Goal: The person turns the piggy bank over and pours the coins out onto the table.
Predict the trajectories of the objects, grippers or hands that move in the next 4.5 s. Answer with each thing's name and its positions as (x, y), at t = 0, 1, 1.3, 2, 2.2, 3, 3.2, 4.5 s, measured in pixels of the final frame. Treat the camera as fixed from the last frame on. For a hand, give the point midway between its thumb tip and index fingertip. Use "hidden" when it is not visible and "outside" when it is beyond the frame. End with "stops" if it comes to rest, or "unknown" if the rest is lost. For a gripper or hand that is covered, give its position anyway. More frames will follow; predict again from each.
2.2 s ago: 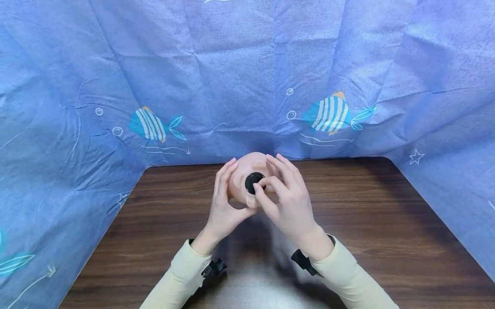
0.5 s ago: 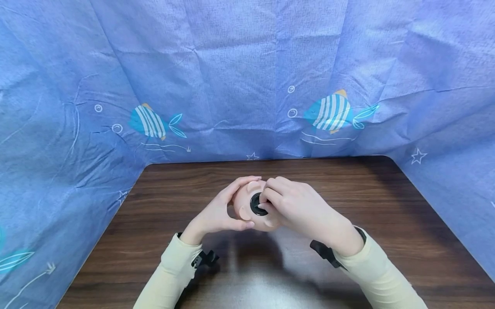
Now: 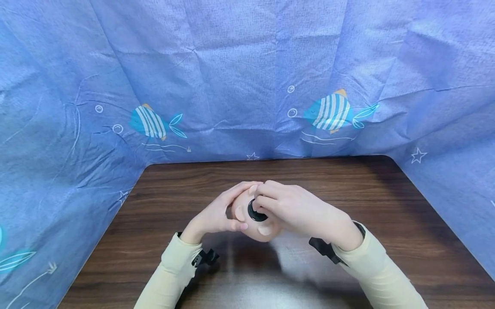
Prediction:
pink piggy bank: (256, 213) (259, 228) (251, 198) (251, 189) (251, 190) (252, 189) (252, 188) (248, 184)
black round stopper: (258, 209) (259, 222) (255, 199) (254, 192) (253, 193) (254, 191) (254, 190) (251, 186)
left hand: (256, 205) (257, 216) (254, 195) (250, 191) (249, 191) (249, 191) (249, 191) (245, 186)
right hand: (264, 211) (267, 220) (260, 200) (258, 192) (258, 195) (261, 194) stops

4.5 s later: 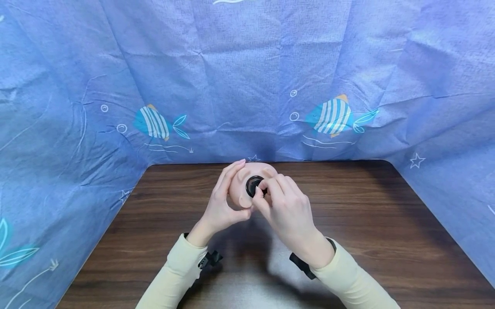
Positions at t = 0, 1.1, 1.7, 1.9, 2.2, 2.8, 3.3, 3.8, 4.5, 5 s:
black round stopper: (256, 185) (327, 158) (362, 167) (367, 176) (374, 183) (371, 193) (366, 194) (363, 201) (367, 200) (367, 200)
right hand: (264, 190) (333, 160) (366, 168) (373, 177) (379, 184) (375, 197) (371, 197) (370, 201) (371, 195) (341, 187)

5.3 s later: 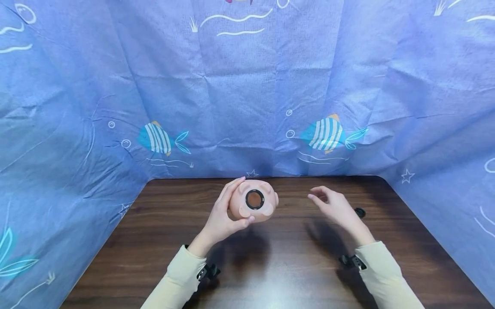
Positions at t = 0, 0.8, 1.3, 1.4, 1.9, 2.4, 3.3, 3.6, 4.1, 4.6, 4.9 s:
pink piggy bank: (254, 201) (262, 205) (264, 207) (262, 209) (257, 203) (269, 195) (265, 200) (264, 206) (262, 200) (265, 189) (263, 211)
left hand: (249, 200) (259, 208) (258, 202) (256, 198) (249, 192) (253, 196) (263, 204) (261, 203) (252, 195) (259, 193) (258, 202)
right hand: (311, 194) (275, 202) (272, 204) (269, 209) (272, 200) (275, 198) (270, 204) (272, 205) (268, 202) (274, 198) (270, 203)

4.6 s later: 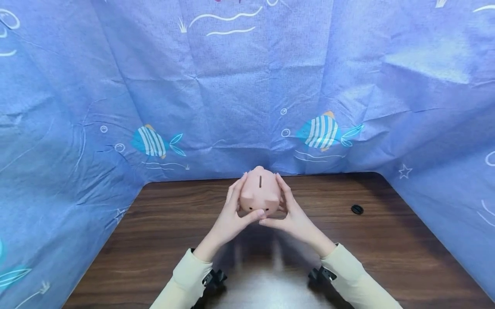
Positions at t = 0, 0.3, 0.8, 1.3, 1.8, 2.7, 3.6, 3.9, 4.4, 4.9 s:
pink piggy bank: (260, 191) (260, 211) (262, 190) (266, 211) (266, 191) (266, 202) (264, 200) (263, 177) (262, 203) (262, 181)
left hand: (254, 194) (254, 203) (257, 196) (260, 206) (259, 195) (262, 197) (260, 193) (258, 185) (256, 196) (256, 188)
right hand: (269, 199) (266, 204) (269, 198) (273, 212) (273, 199) (272, 203) (268, 200) (272, 189) (267, 203) (273, 190)

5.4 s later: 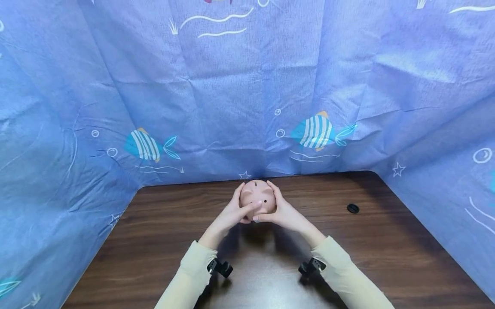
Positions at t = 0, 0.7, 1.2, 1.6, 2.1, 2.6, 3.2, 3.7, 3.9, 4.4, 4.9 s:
pink piggy bank: (257, 199) (258, 185) (256, 200) (267, 204) (260, 204) (264, 198) (259, 204) (261, 189) (258, 201) (259, 198) (259, 186)
left hand: (251, 192) (251, 193) (249, 190) (255, 209) (254, 196) (254, 204) (254, 198) (253, 195) (253, 192) stops

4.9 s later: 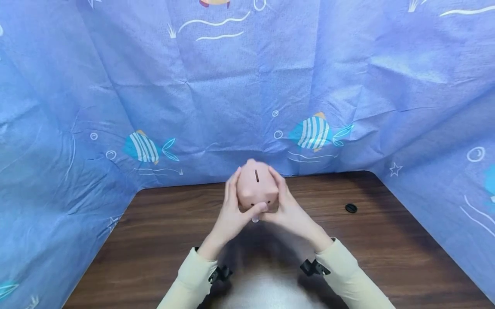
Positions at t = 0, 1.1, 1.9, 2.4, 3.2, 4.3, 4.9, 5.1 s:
pink piggy bank: (257, 185) (256, 195) (257, 186) (255, 202) (258, 187) (252, 185) (252, 190) (251, 191)
left hand: (253, 190) (249, 188) (250, 193) (249, 194) (250, 189) (245, 190) (244, 188) (241, 199)

